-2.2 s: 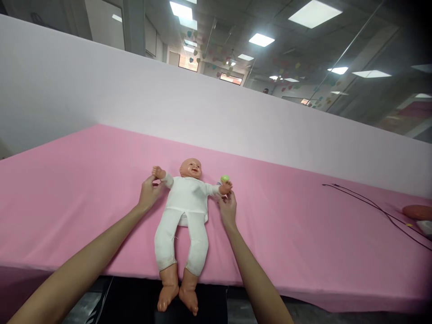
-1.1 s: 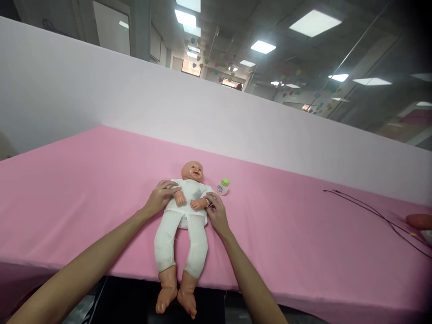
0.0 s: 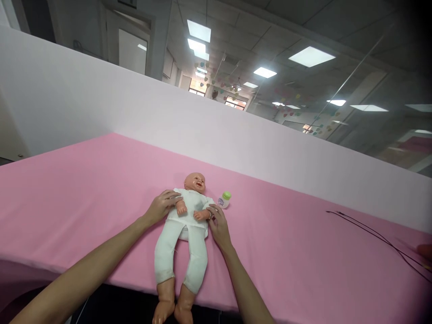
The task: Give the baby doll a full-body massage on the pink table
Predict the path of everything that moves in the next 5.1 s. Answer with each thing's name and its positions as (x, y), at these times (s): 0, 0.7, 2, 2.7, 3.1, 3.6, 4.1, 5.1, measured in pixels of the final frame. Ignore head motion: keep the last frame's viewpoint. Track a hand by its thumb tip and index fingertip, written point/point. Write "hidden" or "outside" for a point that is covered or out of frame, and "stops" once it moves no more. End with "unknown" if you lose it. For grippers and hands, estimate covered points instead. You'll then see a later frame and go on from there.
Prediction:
left hand: (174, 202)/(183, 200) (171, 194)/(172, 189) (173, 201)/(181, 201) (166, 191)/(164, 189) (173, 201)/(181, 201) (161, 187)/(145, 175) (162, 186)/(154, 176) unknown
right hand: (209, 218)/(205, 209) (218, 209)/(221, 206) (211, 220)/(206, 211) (225, 209)/(229, 212) (212, 219)/(209, 211) (231, 209)/(234, 210) (237, 213)/(239, 209) (207, 197)/(208, 185)

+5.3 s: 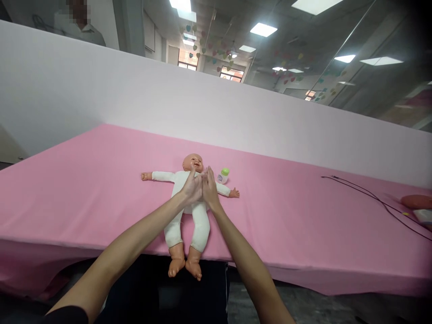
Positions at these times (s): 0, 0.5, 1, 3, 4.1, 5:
left hand: (196, 165)/(215, 170) (186, 171)/(191, 170) (183, 181)/(178, 172) (177, 167)/(172, 171) (176, 167)/(171, 173) (169, 170)/(169, 172)
right hand: (202, 174)/(204, 164) (203, 181)/(207, 175) (205, 185)/(209, 179) (205, 174)/(208, 179) (205, 175)/(206, 181) (209, 180)/(209, 182)

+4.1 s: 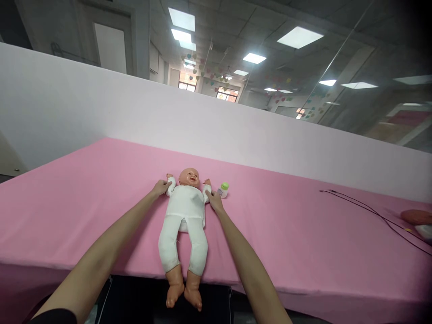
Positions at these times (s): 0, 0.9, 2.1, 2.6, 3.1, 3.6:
left hand: (177, 181)/(171, 188) (169, 184)/(169, 187) (172, 183)/(168, 192) (168, 199)/(166, 197) (173, 184)/(170, 192) (168, 197)/(168, 196)
right hand: (204, 190)/(206, 196) (209, 195)/(209, 196) (208, 193)/(209, 201) (209, 206)/(209, 204) (208, 194)/(209, 200) (209, 204)/(207, 201)

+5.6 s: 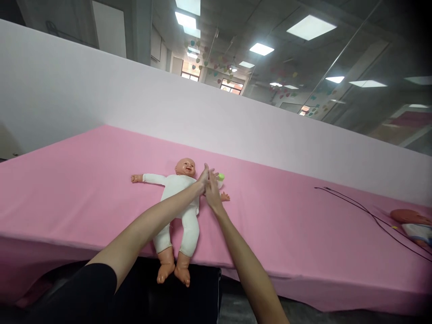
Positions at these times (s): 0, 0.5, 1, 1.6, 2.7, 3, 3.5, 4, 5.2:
left hand: (212, 165)/(219, 171) (184, 172)/(197, 170) (190, 174)/(202, 178) (187, 187)/(182, 177) (179, 184)/(170, 176) (174, 205)/(169, 190) (187, 182)/(180, 174) (186, 199)/(182, 187) (176, 186)/(171, 179)

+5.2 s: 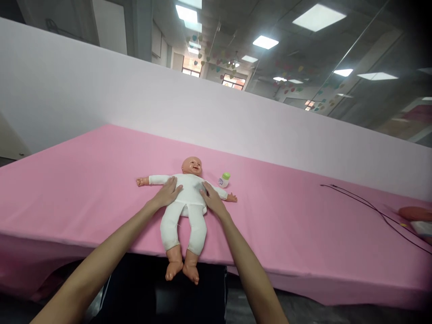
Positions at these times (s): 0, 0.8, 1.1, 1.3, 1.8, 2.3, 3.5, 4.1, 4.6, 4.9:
left hand: (183, 186)/(177, 180) (167, 273)/(174, 260) (159, 236)/(163, 227) (175, 196)/(177, 193) (153, 251)/(155, 242) (176, 195)/(176, 191) (177, 201)/(178, 199) (176, 207)/(177, 202) (163, 237)/(164, 228) (159, 246)/(160, 238)
right hand: (200, 189)/(200, 183) (230, 192)/(231, 197) (234, 180)/(231, 187) (205, 182)/(207, 187) (232, 181)/(232, 191) (200, 187)/(203, 190) (207, 180)/(210, 186) (212, 179)/(214, 185) (226, 178)/(228, 187) (224, 181)/(226, 191)

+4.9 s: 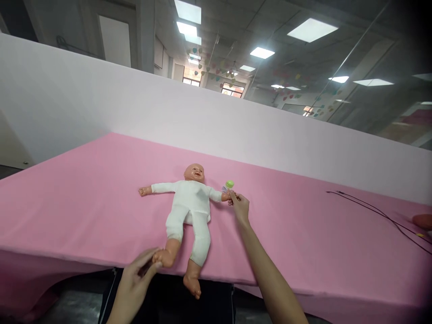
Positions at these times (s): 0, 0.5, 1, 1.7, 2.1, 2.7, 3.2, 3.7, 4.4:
left hand: (162, 262)/(163, 251) (183, 200)/(185, 200) (153, 263)/(157, 253) (154, 245)/(155, 237) (161, 297)/(163, 281) (152, 196)/(149, 196) (154, 182)/(149, 181) (191, 187)/(189, 185) (176, 178)/(172, 176)
right hand: (228, 189)/(229, 199) (208, 193)/(211, 198) (238, 185)/(238, 193) (232, 187)/(233, 195) (234, 199)/(236, 203) (201, 291)/(189, 297) (215, 288)/(217, 279) (207, 219)/(209, 210) (216, 257)/(212, 239)

